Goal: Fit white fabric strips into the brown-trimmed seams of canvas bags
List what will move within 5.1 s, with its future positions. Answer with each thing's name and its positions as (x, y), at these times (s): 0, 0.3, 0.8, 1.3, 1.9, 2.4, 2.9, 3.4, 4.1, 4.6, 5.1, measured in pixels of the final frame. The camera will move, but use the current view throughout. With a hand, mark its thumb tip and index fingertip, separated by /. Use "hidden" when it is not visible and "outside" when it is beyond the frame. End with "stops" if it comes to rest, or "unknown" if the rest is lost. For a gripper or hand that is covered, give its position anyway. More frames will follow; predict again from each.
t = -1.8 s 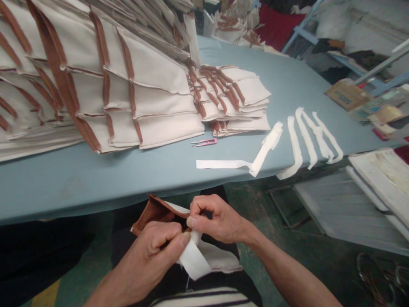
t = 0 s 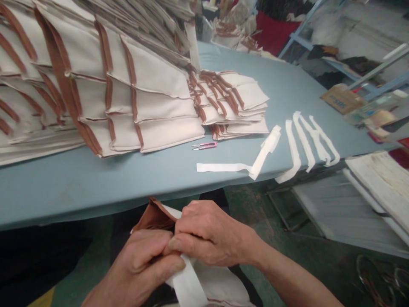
cream canvas bag with brown trim and white strip: (195, 266) (189, 263) (199, 269) (196, 259) (199, 252) (185, 232) (202, 220) (222, 229) (220, 237) (209, 238) (204, 234)
left hand: (175, 250)/(156, 272) (180, 244)/(158, 264) (185, 254)/(168, 276) (185, 246)/(174, 279) (180, 220)/(147, 252) unknown
right hand: (166, 241)/(191, 252) (174, 244)/(188, 250) (192, 238)/(202, 250) (190, 220)/(179, 235) (214, 188)/(211, 200) (220, 215)/(209, 209) (257, 195)/(258, 203) (255, 178)/(246, 199) (220, 182)/(223, 197) (213, 188)/(221, 200) (208, 189)/(218, 199)

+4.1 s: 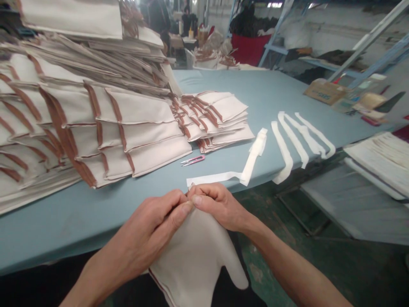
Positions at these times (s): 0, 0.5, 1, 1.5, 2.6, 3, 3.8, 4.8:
cream canvas bag with brown trim and white strip: (192, 252) (186, 254) (183, 251) (180, 260) (164, 266) (162, 268) (166, 266) (168, 267)
left hand: (193, 203)/(178, 227) (194, 207)/(182, 229) (191, 208)/(179, 229) (189, 219)/(171, 245) (155, 231)/(138, 258) (148, 223)/(147, 252) (166, 222)/(163, 242) (168, 223)/(165, 242)
right hand: (189, 198)/(200, 211) (186, 204)/(201, 214) (183, 205)/(200, 214) (180, 224)/(199, 227) (175, 231)/(185, 233) (175, 231)/(186, 236) (180, 223)/(194, 227) (179, 225)/(193, 228)

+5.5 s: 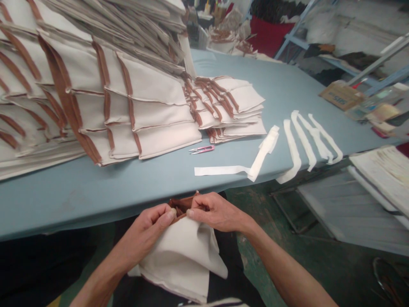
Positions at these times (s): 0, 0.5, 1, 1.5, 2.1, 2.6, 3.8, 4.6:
cream canvas bag with brown trim and white strip: (179, 249) (180, 252) (180, 252) (182, 250) (182, 249) (182, 247) (183, 248) (191, 248)
left hand: (182, 209)/(169, 227) (181, 212)/(169, 229) (182, 213)/(170, 231) (182, 213)/(177, 228) (180, 213)/(184, 223) (179, 212)/(177, 224) (178, 212)/(176, 226) (161, 210)/(171, 239)
right hand: (187, 215)/(201, 219) (187, 217)/(201, 221) (187, 217)/(201, 222) (187, 217)/(200, 221) (186, 216)/(198, 221) (186, 216)/(198, 220) (186, 216)/(198, 221) (202, 213)/(221, 220)

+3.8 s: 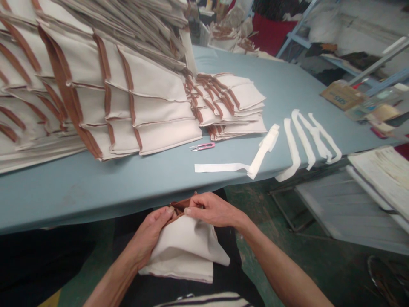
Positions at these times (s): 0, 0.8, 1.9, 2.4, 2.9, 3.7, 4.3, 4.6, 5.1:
cream canvas bag with brown trim and white strip: (183, 242) (191, 241) (214, 222) (209, 230) (202, 240) (194, 249) (192, 249) (185, 245) (180, 251)
left hand: (178, 207)/(176, 221) (162, 204)/(171, 233) (186, 214)/(175, 233) (171, 210)/(155, 231) (159, 218)/(157, 203) (156, 223)/(155, 249) (183, 225)/(174, 247) (182, 221)/(174, 247) (180, 248)/(187, 234)
right hand: (186, 212)/(198, 216) (202, 207)/(220, 215) (232, 176)/(235, 188) (232, 176)/(234, 189) (212, 205)/(228, 213) (179, 240)/(192, 220) (177, 225)/(183, 225) (173, 225)/(179, 219) (187, 214)/(185, 200)

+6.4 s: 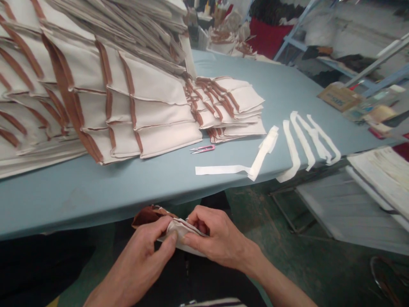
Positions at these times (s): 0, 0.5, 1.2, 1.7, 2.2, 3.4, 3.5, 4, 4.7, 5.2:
left hand: (179, 229)/(181, 242) (178, 235)/(178, 252) (178, 232)/(179, 246) (181, 235)/(178, 251) (182, 232)/(178, 247) (182, 232)/(178, 246) (182, 232)/(178, 245) (183, 231)/(180, 244) (183, 231)/(179, 245) (187, 231)/(184, 244)
right hand: (181, 236)/(191, 234) (177, 237)/(191, 233) (176, 233)/(188, 233) (178, 236)/(191, 236) (178, 233)/(191, 234) (179, 231)/(190, 233) stops

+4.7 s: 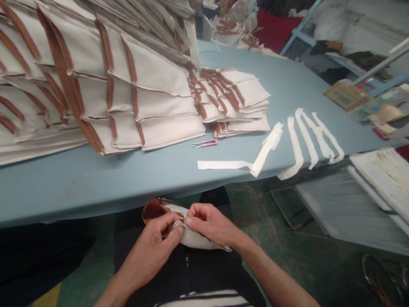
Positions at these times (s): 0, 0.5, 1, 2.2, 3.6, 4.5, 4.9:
left hand: (185, 223)/(180, 237) (188, 224)/(185, 236) (187, 223)/(184, 234) (184, 227)/(180, 243) (186, 226)/(179, 245) (186, 224)/(177, 241) (188, 219)/(182, 232)
right hand: (179, 222)/(192, 226) (179, 221)/(191, 227) (177, 220)/(190, 225) (179, 222)/(191, 228) (186, 218)/(195, 233) (180, 227)/(193, 230) (180, 220)/(192, 227)

